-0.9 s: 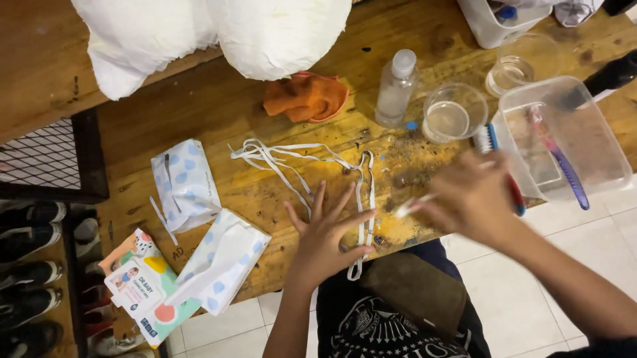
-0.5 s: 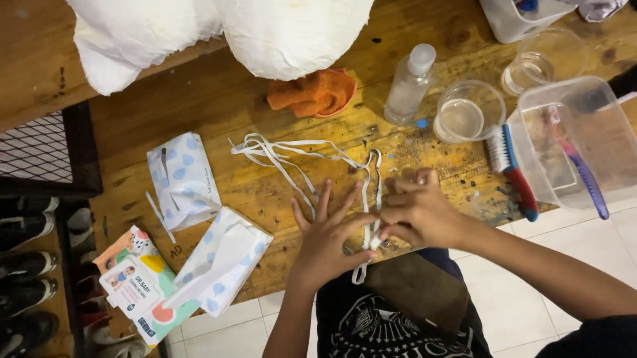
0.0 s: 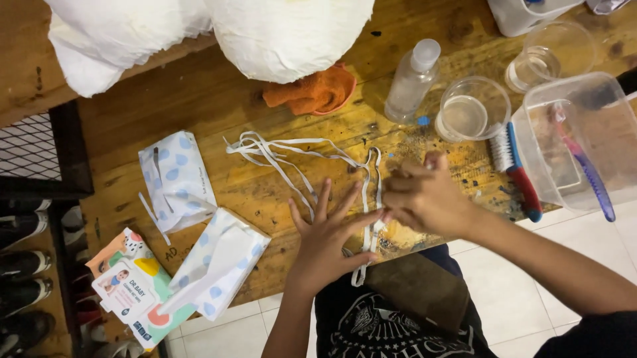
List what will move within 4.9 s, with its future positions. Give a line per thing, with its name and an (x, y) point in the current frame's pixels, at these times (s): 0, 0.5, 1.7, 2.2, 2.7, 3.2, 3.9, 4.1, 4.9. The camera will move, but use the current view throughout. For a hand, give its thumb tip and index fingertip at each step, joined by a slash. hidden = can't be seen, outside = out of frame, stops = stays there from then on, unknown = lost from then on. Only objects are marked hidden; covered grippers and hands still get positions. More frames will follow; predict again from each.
white toothbrush: (396, 207) (394, 208) (392, 213) (391, 222) (394, 204) (391, 220) (395, 207) (391, 226) (452, 182)
left hand: (383, 258)/(380, 218) (382, 258)/(379, 214) (378, 258)/(377, 214) (380, 258)/(375, 216) (380, 259)/(377, 213) (381, 257)/(377, 213) (380, 259)/(379, 212) (379, 259)/(374, 217) (378, 258)/(359, 210)
right hand: (374, 222)/(392, 212) (373, 221)/(388, 209) (371, 222)/(380, 214) (369, 231)/(378, 220) (373, 221)/(385, 212) (370, 241)/(381, 223) (377, 225)/(384, 208) (369, 242)/(379, 226) (441, 192)/(439, 178)

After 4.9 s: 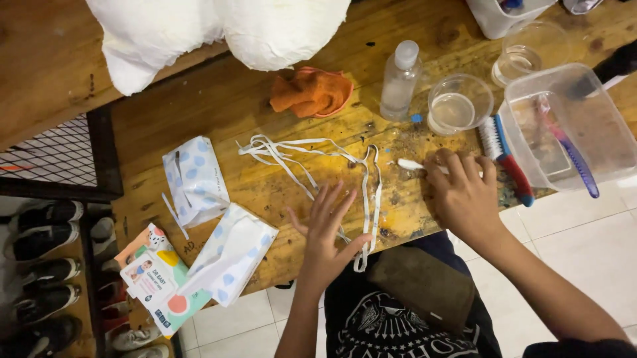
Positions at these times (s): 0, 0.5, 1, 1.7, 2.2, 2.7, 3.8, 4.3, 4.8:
white shoelaces: (330, 174) (328, 179) (325, 175) (322, 184) (325, 187) (325, 190) (324, 192) (334, 187) (339, 187)
brown cloth: (424, 285) (411, 262) (379, 221) (386, 176) (397, 266) (374, 278) stops
left hand: (375, 240)/(355, 195) (372, 253)/(369, 250) (359, 255)/(364, 250) (361, 258)/(363, 250) (357, 266)/(347, 252) (353, 264)/(350, 257) (342, 248)/(343, 248) (378, 249)/(376, 253) (387, 243)/(388, 240)
right hand: (433, 178)/(429, 165) (420, 276)/(407, 257) (388, 238)/(368, 230) (367, 172)/(379, 175) (412, 283)/(400, 272) (385, 259)/(376, 249) (390, 224)/(388, 217) (386, 196)/(391, 190) (413, 199)/(413, 193)

